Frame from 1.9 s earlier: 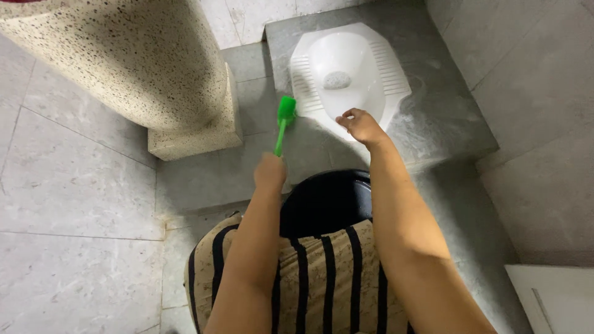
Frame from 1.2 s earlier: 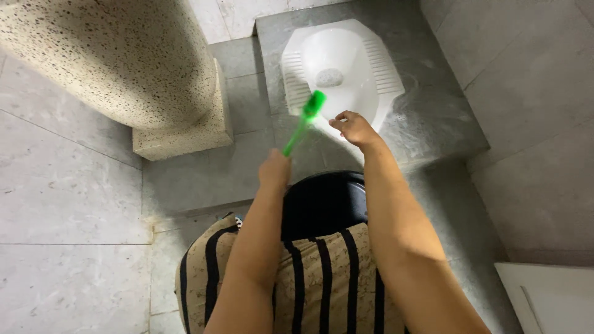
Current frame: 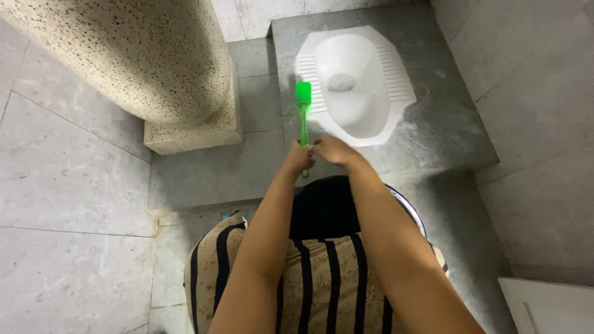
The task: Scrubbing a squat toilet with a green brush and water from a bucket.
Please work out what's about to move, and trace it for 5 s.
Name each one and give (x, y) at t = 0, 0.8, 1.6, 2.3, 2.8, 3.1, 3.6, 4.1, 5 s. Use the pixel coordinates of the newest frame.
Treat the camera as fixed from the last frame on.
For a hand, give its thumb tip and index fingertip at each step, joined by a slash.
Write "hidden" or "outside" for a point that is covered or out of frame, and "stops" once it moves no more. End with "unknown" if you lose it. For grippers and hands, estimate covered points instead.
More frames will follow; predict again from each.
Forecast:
green toilet brush: (303, 117) (300, 121) (308, 119) (317, 115) (321, 113) (320, 112) (302, 120) (320, 114) (312, 126)
left hand: (307, 147)/(302, 146) (329, 140)/(319, 126) (327, 148)/(317, 137) (325, 154)/(314, 144) (323, 155)/(309, 145) (320, 155)/(309, 145) (320, 158)/(309, 148) (316, 163)/(305, 155) (321, 163)/(309, 152)
right hand: (309, 148)/(313, 148) (329, 161)/(337, 158) (328, 153)/(335, 155) (328, 154)/(336, 157) (326, 155)/(332, 155) (323, 154)/(333, 154) (324, 155)/(336, 155) (329, 144)/(342, 153) (329, 149)/(341, 155)

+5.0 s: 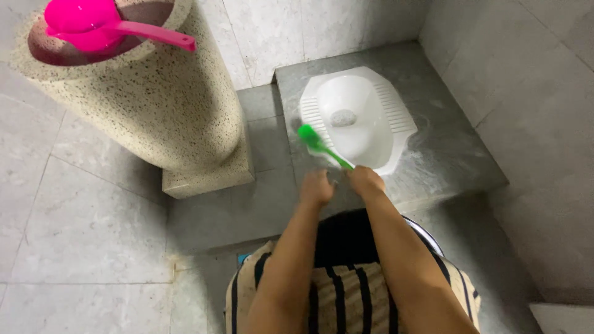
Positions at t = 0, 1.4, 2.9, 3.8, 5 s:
green toilet brush: (325, 149) (386, 158) (353, 160) (361, 147) (373, 143)
left hand: (337, 183)/(324, 175) (356, 198)/(347, 180) (349, 196)/(340, 182) (347, 199)/(333, 172) (342, 195)/(327, 168)
right hand: (344, 169)/(355, 174) (397, 181)/(398, 186) (373, 176)/(373, 171) (371, 165)/(375, 167) (374, 168)/(378, 163)

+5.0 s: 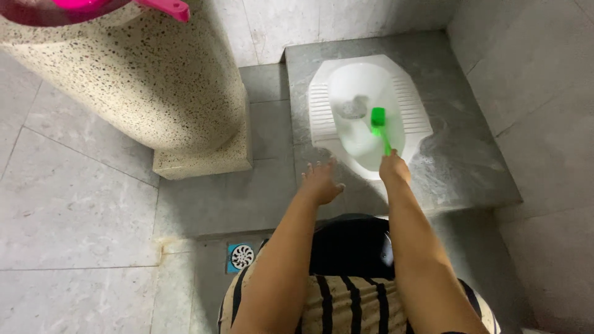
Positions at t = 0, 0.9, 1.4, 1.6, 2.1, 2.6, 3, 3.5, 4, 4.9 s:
green toilet brush: (383, 134) (397, 130) (374, 143) (365, 139) (389, 135) (355, 129) (361, 134) (387, 133) (361, 138) (420, 140)
left hand: (344, 187)/(332, 156) (353, 186)/(341, 162) (357, 188)/(346, 163) (357, 189)/(345, 167) (355, 189)/(345, 168) (354, 187)/(343, 167) (351, 187)/(340, 169) (351, 184)/(342, 165) (353, 183)/(343, 163) (351, 179)/(337, 150)
right hand: (381, 161)/(386, 155) (404, 161)/(414, 148) (382, 172)/(385, 158) (379, 166)/(386, 162) (394, 161)/(401, 155) (368, 154)/(370, 161) (374, 158)/(378, 162) (384, 158)/(388, 166) (374, 165)/(382, 162) (428, 175)/(440, 168)

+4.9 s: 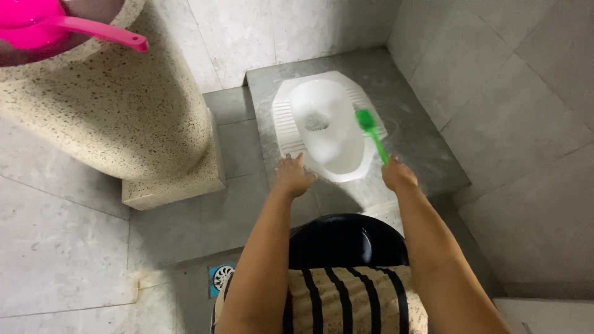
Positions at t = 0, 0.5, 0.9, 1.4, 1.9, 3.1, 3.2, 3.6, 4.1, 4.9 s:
green toilet brush: (374, 136) (383, 128) (384, 127) (375, 128) (367, 130) (406, 131) (377, 128) (395, 132) (391, 126) (412, 133)
left hand: (316, 177)/(301, 153) (307, 179)/(288, 153) (305, 180)/(288, 154) (305, 175)/(288, 153) (308, 176)/(291, 154) (295, 182)/(279, 159) stops
right hand: (385, 166)/(395, 158) (384, 160)/(395, 160) (385, 156)/(392, 159) (383, 161)/(394, 156) (380, 163)/(391, 158) (392, 163)/(407, 161) (384, 162)/(394, 158) (385, 167)/(394, 165) (381, 157)/(390, 154) (395, 162)/(409, 169)

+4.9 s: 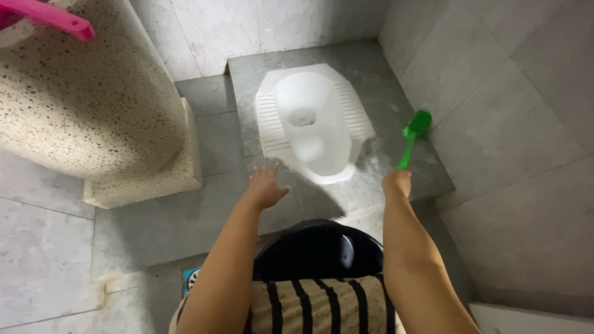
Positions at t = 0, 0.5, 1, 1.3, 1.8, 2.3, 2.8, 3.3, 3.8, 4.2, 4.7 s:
green toilet brush: (411, 139) (402, 133) (405, 133) (399, 125) (402, 128) (353, 127) (377, 118) (373, 114) (353, 118) (375, 118) (356, 114)
left hand: (289, 189)/(275, 165) (288, 192)/(277, 168) (290, 189)/(280, 169) (290, 190)/(280, 171) (295, 191)/(285, 170) stops
right hand: (391, 169)/(405, 176) (391, 161)/(402, 171) (389, 169)/(407, 172) (385, 161)/(402, 156) (391, 164)/(401, 167) (375, 155)/(383, 155) (388, 161)/(399, 150) (382, 148)/(391, 152) (371, 146)/(377, 149) (381, 153)/(391, 153) (367, 150)/(378, 148)

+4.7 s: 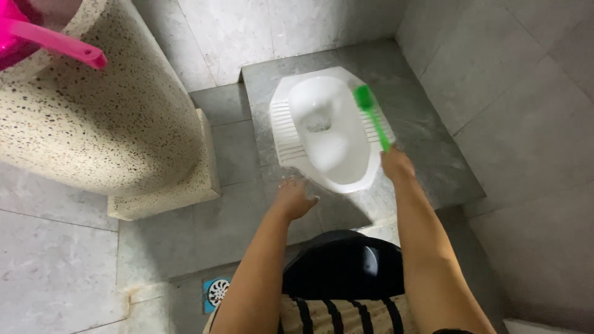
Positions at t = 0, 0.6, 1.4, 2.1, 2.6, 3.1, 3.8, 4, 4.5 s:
green toilet brush: (373, 116) (366, 118) (405, 128) (386, 120) (371, 133) (395, 115) (391, 107) (353, 105) (388, 104)
left hand: (318, 199)/(307, 178) (317, 198)/(305, 177) (316, 198)/(302, 170) (315, 200)/(303, 176) (316, 202)/(303, 178) (315, 200)/(302, 180) (321, 200)/(307, 176) (319, 198)/(304, 173) (296, 166)/(281, 142)
right hand: (386, 153)/(398, 150) (386, 153)/(395, 156) (408, 164)/(412, 170) (402, 155)/(406, 160) (392, 160)/(401, 170) (405, 147)/(416, 154) (389, 141)/(400, 143) (362, 133)/(374, 135) (382, 143)/(389, 138)

